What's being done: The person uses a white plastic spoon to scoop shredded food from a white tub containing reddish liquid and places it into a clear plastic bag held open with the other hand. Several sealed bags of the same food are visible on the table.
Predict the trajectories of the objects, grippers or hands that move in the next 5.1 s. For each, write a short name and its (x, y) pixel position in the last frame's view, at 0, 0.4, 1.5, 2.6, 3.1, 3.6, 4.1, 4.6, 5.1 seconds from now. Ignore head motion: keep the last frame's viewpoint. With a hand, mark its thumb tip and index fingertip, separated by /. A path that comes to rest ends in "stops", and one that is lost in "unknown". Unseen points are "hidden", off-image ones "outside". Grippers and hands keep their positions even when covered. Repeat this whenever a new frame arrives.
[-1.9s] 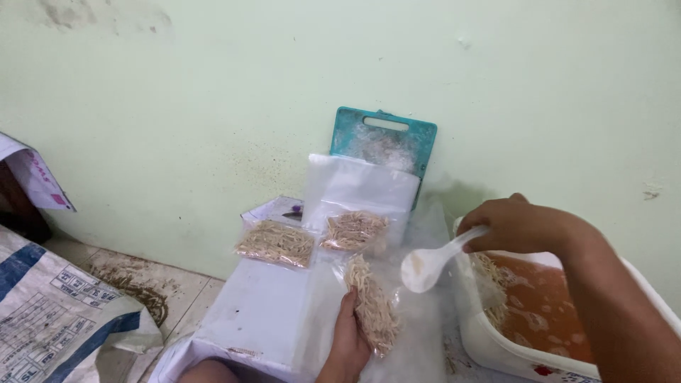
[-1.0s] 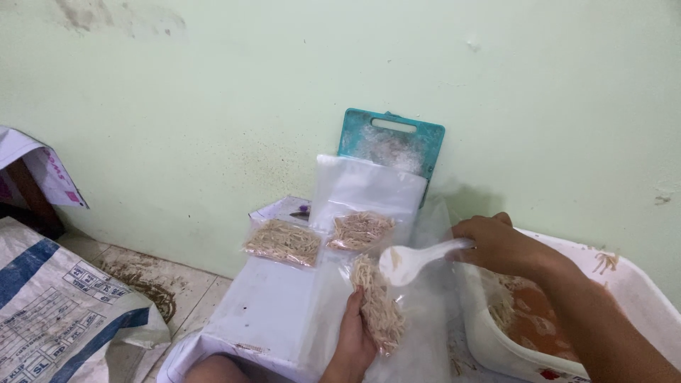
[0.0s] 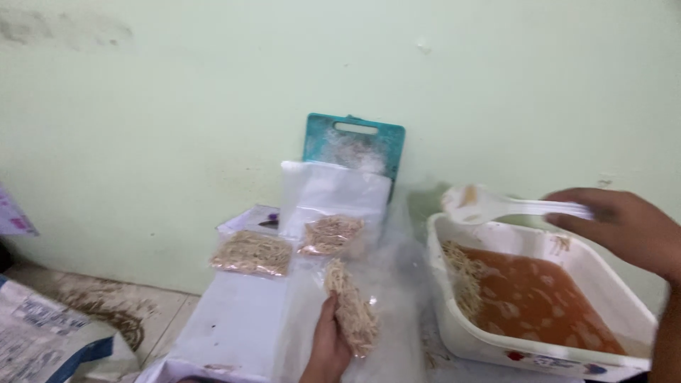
white plastic spoon: (507, 206) (578, 297) (625, 275) (601, 259) (572, 267) (596, 262) (583, 260) (538, 265) (561, 266)
right hand: (556, 221)/(553, 212) (614, 347)/(606, 318) (651, 300)/(647, 286) (631, 285)/(623, 276) (598, 287)/(588, 278) (624, 292)/(615, 282) (619, 297)/(605, 280) (573, 285)/(564, 271) (606, 296)/(588, 277)

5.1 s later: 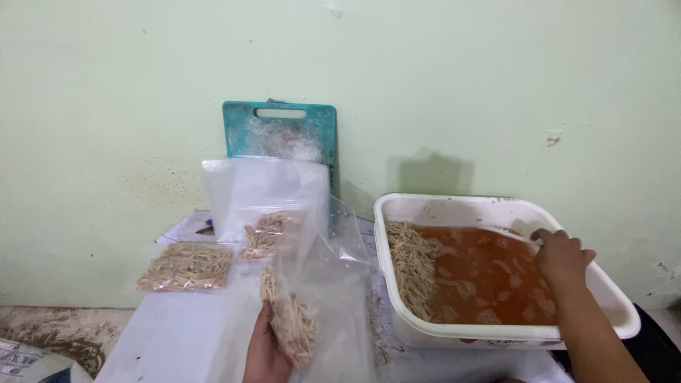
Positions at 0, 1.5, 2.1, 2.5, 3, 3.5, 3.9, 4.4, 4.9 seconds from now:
white plastic spoon: (508, 234) (565, 307) (521, 275) (511, 259) (509, 247) (505, 248) (477, 249) (454, 250) (458, 243)
right hand: (550, 259)/(533, 241) (579, 290)/(583, 296) (538, 281)/(535, 281) (523, 266)/(521, 268) (527, 254)/(529, 252) (514, 258)/(515, 257) (495, 257)/(481, 239) (472, 260)/(459, 245) (484, 257)/(476, 253)

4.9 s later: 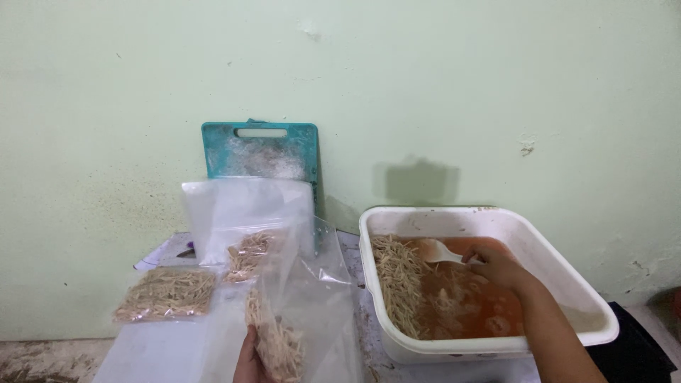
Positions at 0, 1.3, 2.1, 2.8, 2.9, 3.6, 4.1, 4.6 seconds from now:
white plastic spoon: (446, 254) (470, 287) (471, 266) (458, 271) (457, 269) (459, 266) (463, 260) (468, 262)
open clear plastic bag of shredded food: (294, 320) (299, 323) (297, 322) (294, 322) (295, 322) (295, 320) (289, 317) (278, 309)
clump of shredded food: hidden (441, 286) (444, 258) (431, 260) (431, 257) (432, 253) (436, 248) (439, 248)
left hand: (251, 329)/(276, 323) (256, 329)/(278, 319) (256, 329)/(276, 319) (253, 328)/(279, 321) (253, 328)/(282, 323) (254, 329)/(282, 322) (255, 325)/(275, 317) (243, 324)/(265, 312)
right hand: (472, 267)/(464, 264) (496, 294)/(492, 288) (503, 280)/(494, 276) (494, 285)/(483, 283) (492, 282)/(484, 283) (494, 282)/(482, 280) (497, 276)/(487, 268) (498, 279)/(486, 268)

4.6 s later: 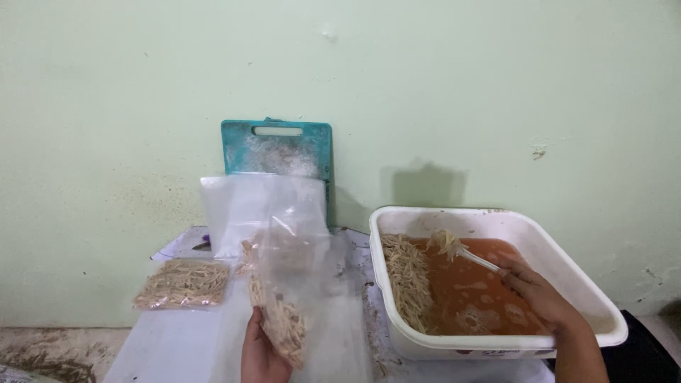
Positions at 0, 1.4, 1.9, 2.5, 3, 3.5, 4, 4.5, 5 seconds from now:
white plastic spoon: (475, 259) (463, 258) (463, 259) (463, 259) (467, 262) (468, 264) (485, 223) (409, 274) (343, 298)
open clear plastic bag of shredded food: (289, 298) (338, 320) (335, 320) (332, 319) (332, 321) (342, 320) (342, 322) (333, 326) (331, 331)
clump of shredded food: (447, 244) (441, 243) (438, 243) (440, 246) (434, 251) (430, 257) (445, 212) (370, 263) (304, 310)
left hand: (256, 311)/(276, 301) (301, 331)/(323, 321) (298, 332)/(321, 321) (295, 333)/(322, 327) (295, 334)/(323, 327) (302, 333)/(324, 321) (299, 334)/(320, 325) (293, 336)/(312, 326) (293, 338)/(316, 324)
right hand: (504, 275)/(493, 265) (498, 274)/(489, 266) (498, 274)/(488, 266) (500, 277)/(491, 268) (496, 286)/(487, 265) (497, 284)/(489, 265) (519, 234)/(513, 231) (444, 299)/(443, 308) (374, 288)/(380, 300)

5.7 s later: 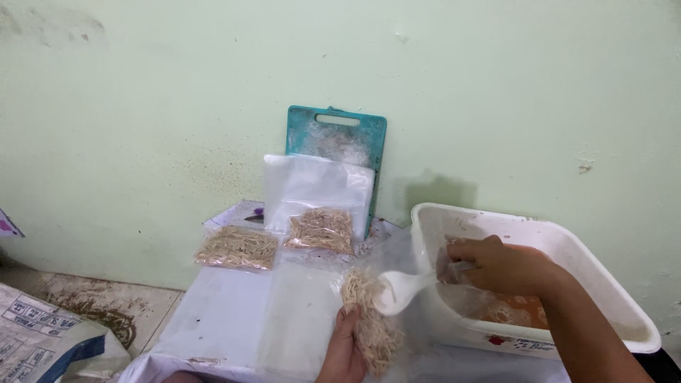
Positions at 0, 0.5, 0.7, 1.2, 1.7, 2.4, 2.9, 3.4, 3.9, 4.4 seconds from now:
white plastic spoon: (411, 285) (407, 278) (417, 287) (488, 259) (525, 262) (553, 274) (538, 298) (539, 281) (518, 289) (534, 290)
open clear plastic bag of shredded food: (383, 307) (386, 308) (384, 306) (389, 305) (394, 307) (370, 301) (378, 304) (382, 303) stops
right hand: (468, 274)/(448, 280) (431, 276)/(436, 281) (453, 282)/(451, 285) (547, 271)/(533, 279) (602, 285)/(580, 290) (580, 311)/(576, 281) (564, 351)/(559, 320) (566, 342)/(563, 317) (545, 344)/(541, 320) (543, 347)/(546, 323)

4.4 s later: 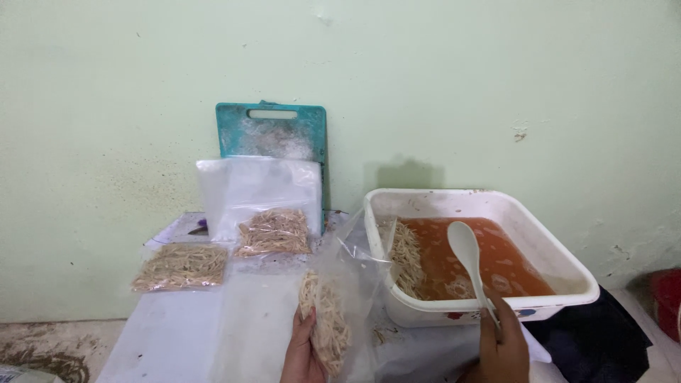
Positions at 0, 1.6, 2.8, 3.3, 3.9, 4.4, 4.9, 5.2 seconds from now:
white plastic spoon: (471, 264) (551, 283) (461, 252) (457, 239) (459, 220) (477, 222) (521, 292) (491, 295)
right hand: (484, 318)/(486, 294) (573, 264)/(571, 261) (478, 252)/(474, 248) (467, 244)/(469, 241) (481, 230)/(482, 229) (488, 234)/(496, 232) (532, 280)/(534, 277) (508, 286)/(507, 288)

